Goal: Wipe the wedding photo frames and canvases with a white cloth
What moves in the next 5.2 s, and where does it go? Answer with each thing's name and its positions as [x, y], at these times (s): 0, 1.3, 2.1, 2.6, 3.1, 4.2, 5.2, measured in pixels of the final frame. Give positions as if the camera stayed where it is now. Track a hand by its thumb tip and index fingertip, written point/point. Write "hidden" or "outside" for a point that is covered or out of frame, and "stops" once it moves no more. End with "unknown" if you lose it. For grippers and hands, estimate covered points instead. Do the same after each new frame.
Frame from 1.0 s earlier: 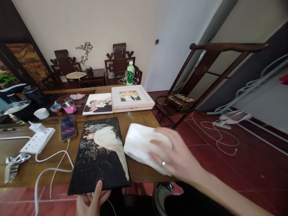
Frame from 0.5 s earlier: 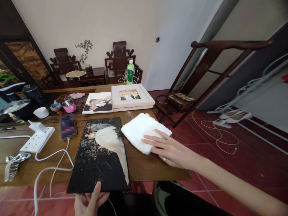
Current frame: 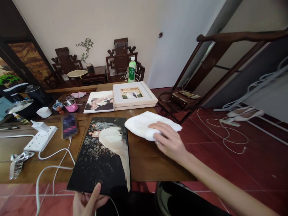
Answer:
black wedding photo canvas of a bride: [103, 152] [123, 134] [129, 131] [124, 131] [125, 132] stops
folded white cloth: [151, 125] [150, 145] [161, 117] [144, 124] [142, 120] [146, 113] [140, 112]
left hand: [104, 184]/[91, 174] [110, 132]/[103, 127] [111, 128]/[102, 125] [114, 127]/[106, 118] [110, 129]/[108, 121] [106, 128]/[107, 121] [103, 128]/[106, 121]
right hand: [158, 136]/[152, 140] [159, 162]/[150, 155] [172, 126]/[161, 110] [151, 131]/[147, 135] [149, 132]/[141, 134] [154, 123]/[143, 123] [146, 123]/[136, 123]

